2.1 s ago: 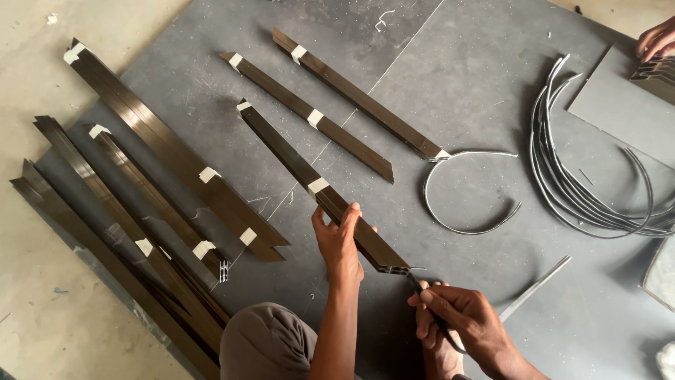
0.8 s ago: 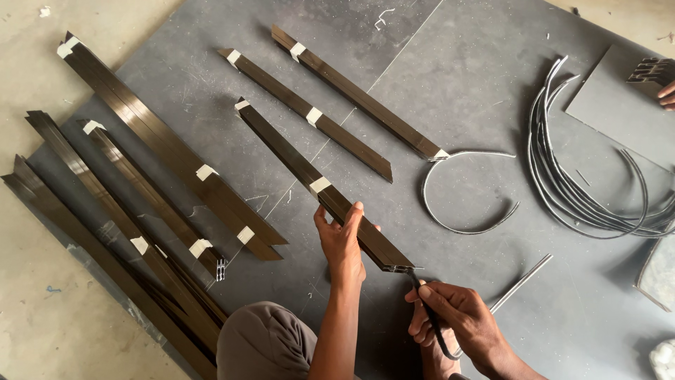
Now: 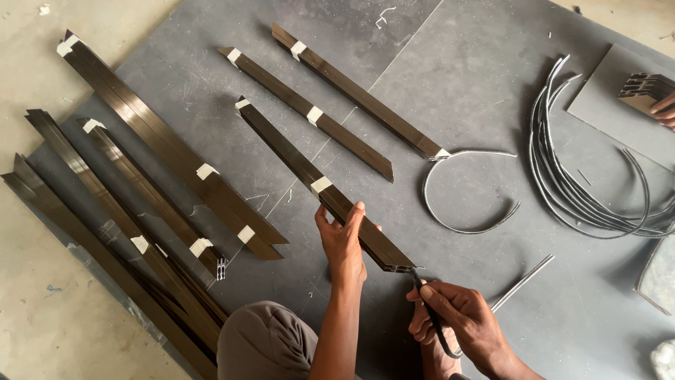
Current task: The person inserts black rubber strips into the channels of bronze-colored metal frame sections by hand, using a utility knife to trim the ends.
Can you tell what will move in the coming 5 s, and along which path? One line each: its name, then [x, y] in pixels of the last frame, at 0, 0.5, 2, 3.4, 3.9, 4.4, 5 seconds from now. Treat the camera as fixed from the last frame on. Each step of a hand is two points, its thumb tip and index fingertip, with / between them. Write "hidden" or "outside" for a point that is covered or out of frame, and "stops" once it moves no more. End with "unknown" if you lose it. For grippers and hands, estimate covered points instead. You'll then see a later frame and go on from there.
short taped bronze frame section bundle: [322, 186] [321, 186] [322, 186] [341, 188] [319, 192] stops
black rubber strip: [456, 356] [454, 357] [445, 347] [447, 360] [423, 364] [447, 355] [446, 352]
left hand: [360, 205]/[329, 197] [360, 206]/[329, 197] [361, 206]/[329, 196] [378, 204]/[348, 197] [356, 209]/[325, 201] stops
right hand: [429, 286]/[409, 302] [427, 287]/[409, 303] [419, 274]/[401, 287] [435, 273]/[433, 291] [421, 281]/[413, 283] [417, 279]/[408, 290] [416, 281]/[412, 298]

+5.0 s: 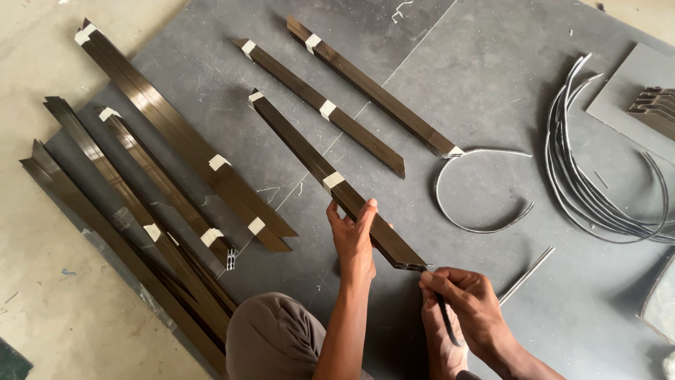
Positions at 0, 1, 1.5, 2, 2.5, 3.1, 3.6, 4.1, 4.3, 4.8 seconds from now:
short taped bronze frame section bundle: [335, 183] [335, 183] [335, 185] [361, 182] [335, 191] stops
black rubber strip: [460, 344] [459, 337] [458, 330] [549, 325] stops
long taped bronze frame section bundle: [152, 232] [152, 232] [152, 232] [152, 232] [130, 233] [91, 215] [32, 221] [616, 73] outside outside
left hand: [374, 203]/[342, 191] [373, 204]/[342, 193] [371, 204]/[346, 194] [311, 227]/[266, 210] [213, 273]/[192, 280] [164, 258]/[134, 268] [181, 304]/[150, 299] [493, 226]/[444, 192] [515, 271]/[467, 221] [265, 251]/[229, 248]
right hand: [430, 276]/[425, 293] [429, 274]/[420, 283] [432, 268]/[427, 273] [426, 253]/[422, 241] [403, 264]/[403, 243] [422, 258]/[423, 239] [344, 274]/[317, 257] [443, 142]/[446, 112] [565, 166]/[572, 131] [647, 197]/[633, 170]

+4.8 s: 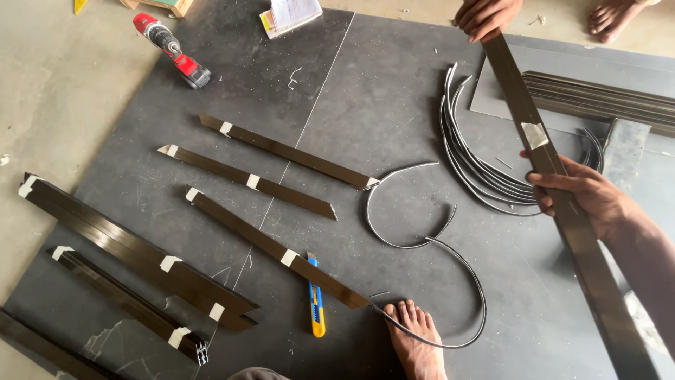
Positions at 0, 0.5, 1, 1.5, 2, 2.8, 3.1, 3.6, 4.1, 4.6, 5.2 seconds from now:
long taped bronze frame section bundle: [538, 142] [610, 57] hidden hidden hidden hidden hidden hidden hidden hidden hidden
pair of long bronze frame sections: [47, 350] [47, 350] outside [227, 246] [505, 127] [430, 185] [434, 192] [432, 197] [557, 127] [616, 103] hidden
left hand: [241, 328]/[206, 337] [235, 336]/[208, 342] outside [309, 257]/[287, 245] [377, 285]/[366, 275] [401, 158]/[392, 146] [399, 169]/[380, 168] [392, 155]/[370, 160] [423, 198]/[394, 176] [390, 294]/[387, 279] [376, 310]/[386, 312]
right hand: [538, 180]/[523, 157] [403, 322]/[401, 303] [401, 324]/[396, 301] [225, 281]/[231, 228] [470, 140]/[494, 127] [444, 190]/[464, 204] [450, 202]/[451, 178] [439, 229]/[440, 183] [410, 315]/[413, 295] [404, 316]/[407, 297] [410, 323]/[407, 298]

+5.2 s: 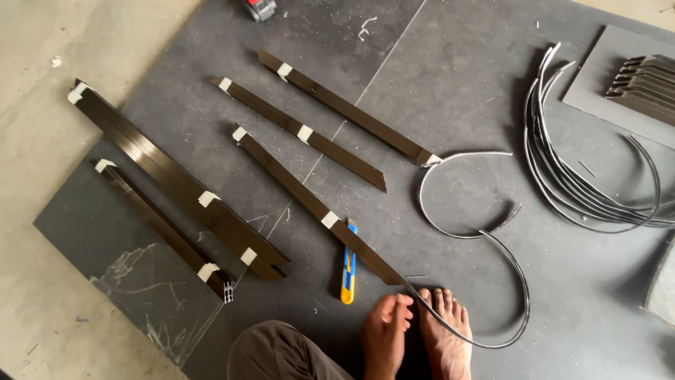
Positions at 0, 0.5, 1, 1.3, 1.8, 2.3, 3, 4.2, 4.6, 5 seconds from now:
short taped bronze frame section bundle: [327, 217] [326, 220] [312, 218] [309, 219] [309, 218] [313, 218] [311, 223] [311, 226] [312, 232] [310, 234]
black rubber strip: [520, 334] [520, 334] [515, 321] [500, 332] [498, 333] [493, 335] [468, 337] [444, 340] [439, 337] [425, 310]
small thin metal nail: [416, 277] [416, 277] [416, 277] [416, 277] [416, 277] hidden hidden hidden hidden [326, 214]
left hand: [402, 296]/[409, 299] [384, 255]/[350, 250] [351, 261]/[352, 251] [343, 249]/[355, 252] [338, 252]/[353, 246] [352, 246]/[355, 248] [350, 256]/[352, 255] [328, 252]/[340, 252] [326, 261]/[338, 257] [324, 273]/[342, 279]
right hand: [427, 312]/[429, 286] [415, 303]/[418, 285] [428, 286]/[421, 274] [446, 288]/[453, 279] [430, 288]/[428, 271] [416, 274]/[422, 270] [389, 292]/[378, 284] [384, 287]/[374, 276] [336, 245]/[333, 234] [328, 211]/[328, 208]

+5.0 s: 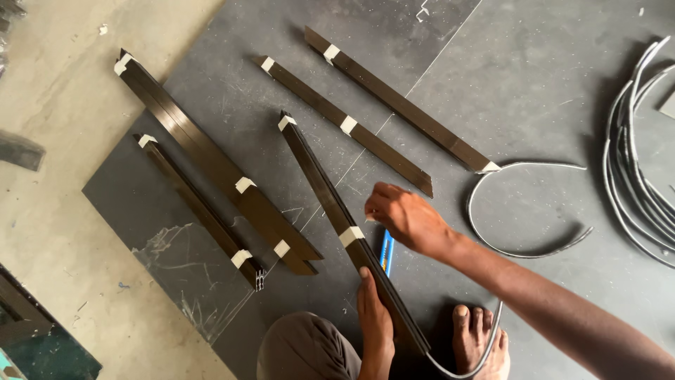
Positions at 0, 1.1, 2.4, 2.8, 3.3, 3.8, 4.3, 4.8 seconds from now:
short taped bronze frame section bundle: [350, 235] [352, 247] [353, 247] [357, 250] [360, 251] [366, 256] [369, 257] [365, 261]
black rubber strip: [480, 366] [492, 320] hidden hidden hidden hidden hidden hidden
small thin metal nail: [370, 218] hidden [336, 184] [333, 187] [321, 165] [311, 147] [302, 131] [333, 171]
left hand: [362, 276]/[379, 278] [369, 302]/[368, 288] [376, 303]/[370, 287] [371, 305]/[380, 303] [388, 311]/[377, 294] [389, 309]/[384, 300] [387, 303]/[389, 303] [384, 295]/[401, 302]
right hand: [374, 215]/[373, 212] [351, 209]/[353, 212] [337, 177]/[341, 178] [328, 182]/[335, 185] [329, 160]/[325, 158] [311, 131]/[310, 128] [314, 129]/[311, 131] [338, 170]/[338, 168]

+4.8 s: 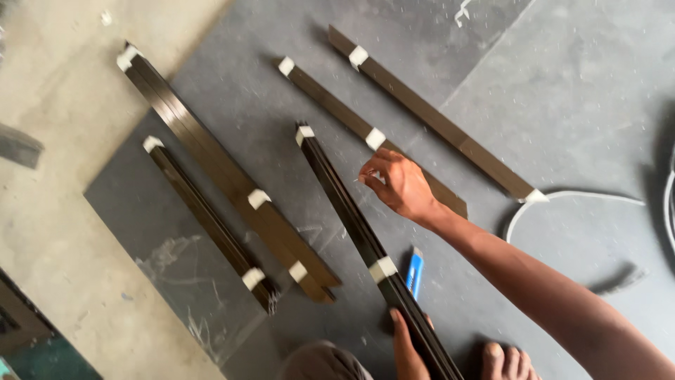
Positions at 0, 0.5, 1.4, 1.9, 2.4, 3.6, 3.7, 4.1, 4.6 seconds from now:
short taped bronze frame section bundle: [382, 268] [380, 265] [380, 270] [383, 272] [379, 269] [378, 270] [382, 268] [389, 261] [387, 254]
small thin metal nail: [360, 178] hidden hidden hidden hidden [465, 375] [473, 358] hidden hidden
left hand: [402, 308]/[419, 313] [389, 313]/[424, 320] [386, 320]/[421, 321] [390, 321]/[418, 311] [386, 319]/[415, 314] [383, 315]/[414, 323] [386, 312]/[415, 319] [423, 307]/[423, 306] [430, 301]/[403, 298]
right hand: [364, 176]/[364, 173] [451, 343]/[449, 336] outside/[444, 375] outside outside [472, 379]/outside [483, 360]/[475, 363] [515, 358]/[504, 358] [517, 356]/[509, 353]

